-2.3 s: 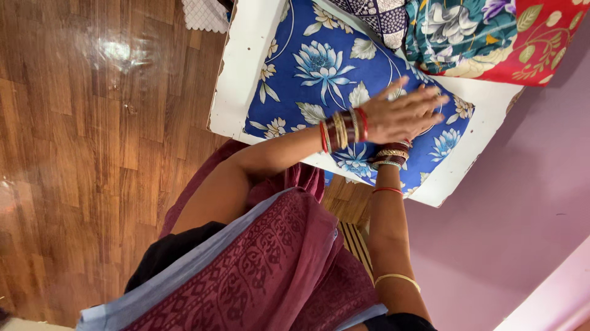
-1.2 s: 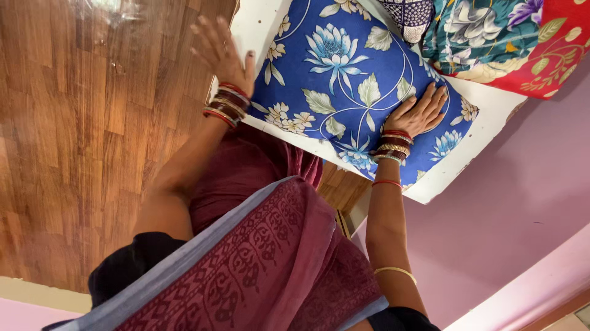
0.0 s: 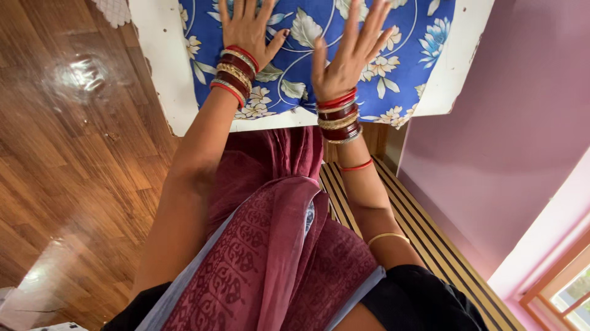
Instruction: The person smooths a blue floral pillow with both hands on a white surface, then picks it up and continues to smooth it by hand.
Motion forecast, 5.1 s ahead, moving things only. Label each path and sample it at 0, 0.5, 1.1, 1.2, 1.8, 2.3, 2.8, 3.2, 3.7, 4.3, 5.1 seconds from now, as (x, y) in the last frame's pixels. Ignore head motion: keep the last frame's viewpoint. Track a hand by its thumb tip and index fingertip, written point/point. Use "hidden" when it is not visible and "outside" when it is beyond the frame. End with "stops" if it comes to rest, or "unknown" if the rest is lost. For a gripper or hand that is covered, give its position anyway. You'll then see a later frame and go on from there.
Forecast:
blue floral pillow: (309, 51) (309, 51) (309, 51) (309, 51) (309, 51) (309, 51) (309, 51) (309, 51) (309, 51) (309, 51) (275, 35)
left hand: (282, 27)/outside (285, 26)/outside (276, 29)/outside (278, 27)/outside (277, 25)/outside (278, 23)/outside (284, 23)/outside (276, 4)/outside (215, 109)/(183, 102) (295, 82)/(289, 49) (241, 95)/(212, 65)
right hand: (324, 45)/(355, 18) (453, 100)/(489, 94) outside outside outside outside outside (252, 131)/(251, 102) (399, 59)/(420, 27) (386, 67)/(412, 33) (335, 74)/(314, 50)

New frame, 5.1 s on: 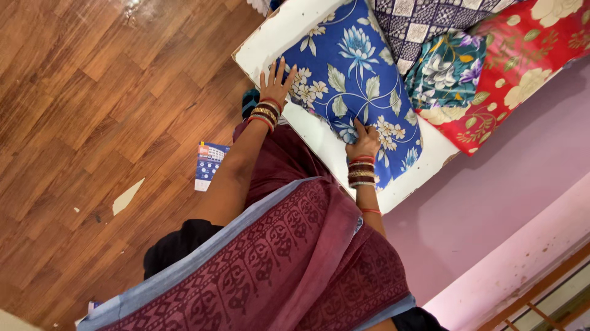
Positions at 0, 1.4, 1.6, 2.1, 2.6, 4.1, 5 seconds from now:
blue floral pillow: (355, 92) (341, 118) (344, 115) (333, 116) (335, 130) outside outside
left hand: (281, 98)/(296, 66) (294, 68)/(304, 45) (298, 67)/(305, 42) (297, 74)/(317, 65) (304, 96)/(309, 97) outside outside
right hand: (351, 142)/(355, 119) (302, 72)/(319, 66) (289, 82)/(316, 61) (350, 142)/(381, 119) (370, 146)/(376, 140) outside outside

